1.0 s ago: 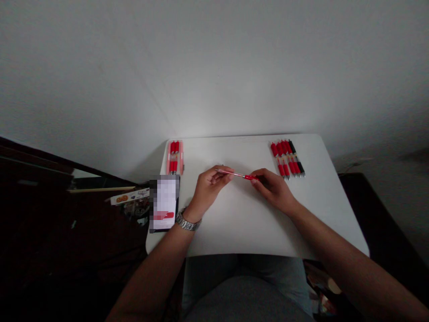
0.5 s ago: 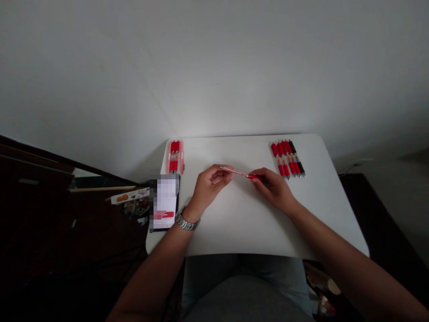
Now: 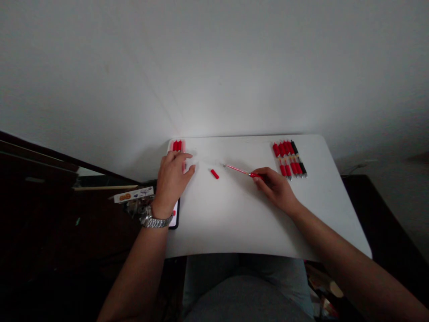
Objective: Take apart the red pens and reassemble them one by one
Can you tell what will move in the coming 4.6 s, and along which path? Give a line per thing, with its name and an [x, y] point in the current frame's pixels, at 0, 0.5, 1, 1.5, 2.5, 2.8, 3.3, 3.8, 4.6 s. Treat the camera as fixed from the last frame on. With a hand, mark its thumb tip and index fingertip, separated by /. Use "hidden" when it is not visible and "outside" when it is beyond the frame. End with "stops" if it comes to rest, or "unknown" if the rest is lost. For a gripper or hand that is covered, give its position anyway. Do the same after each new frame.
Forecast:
red rubber pen grip: [214, 174] [214, 174] [218, 170] [219, 163] [212, 162] [215, 165] [217, 165] [220, 166] [230, 172]
left hand: [193, 166]/[194, 157] [211, 177]/[217, 169] [220, 172]/[221, 169] [222, 167]/[219, 163] [212, 163]/[216, 159] [213, 163]/[211, 160] [214, 164]/[212, 160] [217, 166]/[216, 163] [229, 175]/[228, 169]

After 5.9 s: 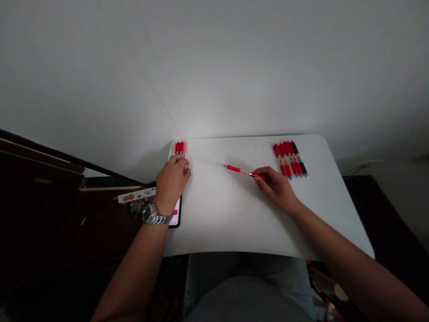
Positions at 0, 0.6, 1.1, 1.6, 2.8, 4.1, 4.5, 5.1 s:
left hand: [188, 169]/[190, 164] [187, 167]/[191, 165] [188, 168]/[190, 165] [186, 168]/[188, 165] [226, 169]/[224, 167] [221, 165]/[218, 162] [226, 167]/[223, 165] [228, 169]/[225, 164]

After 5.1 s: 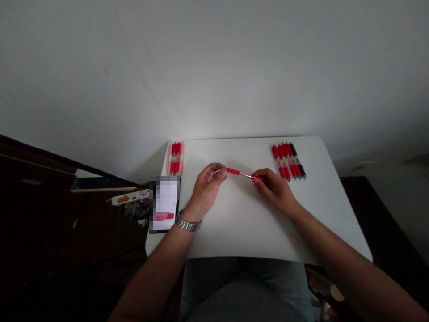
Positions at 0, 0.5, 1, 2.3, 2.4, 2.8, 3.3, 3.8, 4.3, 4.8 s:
red rubber pen grip: [233, 171] [238, 166] [237, 166] [233, 171] [233, 171] [234, 173] [236, 176] stops
small gray pen tip cone: [223, 167] [223, 167] [223, 167] [222, 168] [223, 169] [225, 171] [228, 173] stops
right hand: [255, 181]/[253, 179] [258, 178]/[257, 177] [257, 178]/[256, 176] [254, 182]/[253, 179] [253, 182]/[252, 179] [255, 182]/[251, 181] [252, 185]/[249, 187] [253, 186]/[248, 189] [255, 186]/[249, 194] [253, 186]/[250, 185]

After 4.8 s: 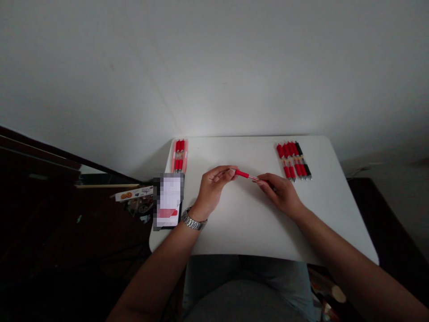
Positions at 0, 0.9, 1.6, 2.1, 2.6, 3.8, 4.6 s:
red retractable pen with clear barrel: [253, 179] [254, 181] [252, 177] [250, 174] [246, 172] stops
red rubber pen grip: [242, 174] [244, 176] [240, 172] [238, 169] [232, 167] stops
small gray pen tip cone: [234, 171] [237, 172] [233, 169] [230, 167] [225, 164] stops
left hand: [233, 173]/[236, 167] [235, 174]/[238, 168] [232, 171]/[234, 165] [230, 169]/[231, 164] [224, 166]/[225, 161] stops
right hand: [258, 184]/[255, 183] [260, 181]/[256, 188] [254, 187]/[256, 176] [258, 182]/[261, 176] stops

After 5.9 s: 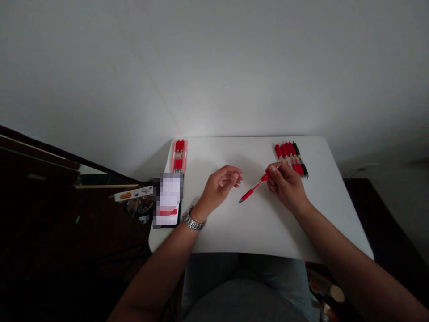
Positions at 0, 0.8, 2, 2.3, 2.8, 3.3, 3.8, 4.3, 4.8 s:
red retractable pen with clear barrel: [255, 187] [254, 187] [254, 187] [253, 186] [253, 187] [251, 181] [259, 179] [285, 155] [292, 161]
small gray pen tip cone: [241, 201] [247, 210] [247, 209] [247, 209] [247, 209] [245, 204] [252, 200] hidden hidden
left hand: [239, 176]/[243, 174] [255, 198]/[255, 170] [253, 195]/[254, 169] [253, 195]/[254, 170] [253, 195]/[254, 170] [253, 192]/[252, 170] [252, 189]/[254, 173] [236, 177]/[239, 171] [236, 176]/[238, 170]
right hand: [270, 168]/[269, 173] [260, 174]/[261, 160] [258, 174]/[258, 163] [258, 174]/[258, 164] [258, 174]/[258, 163] [256, 178]/[256, 172] [257, 178]/[262, 171] [283, 160]/[282, 154] [292, 157]/[294, 151]

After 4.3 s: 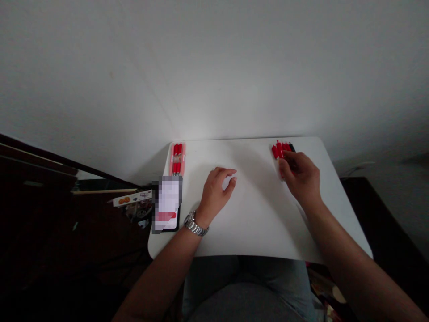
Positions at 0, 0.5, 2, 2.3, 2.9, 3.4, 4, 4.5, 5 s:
red retractable pen with clear barrel: [282, 157] [288, 162] stops
thin translucent pink pen refill: [184, 160] [184, 160] [184, 160] [184, 160] [184, 160] [184, 160] [186, 157] [201, 154] [243, 167]
left hand: [234, 179]/[237, 173] [234, 178]/[236, 173] [234, 178]/[237, 174] [233, 178]/[236, 175] [222, 173]/[225, 168] [180, 163]/[178, 163] [185, 167]/[182, 167] [196, 164]/[195, 165] [228, 174]/[229, 174]
right hand: [279, 161]/[278, 155] [289, 158]/[290, 152] [252, 181]/[252, 182] stops

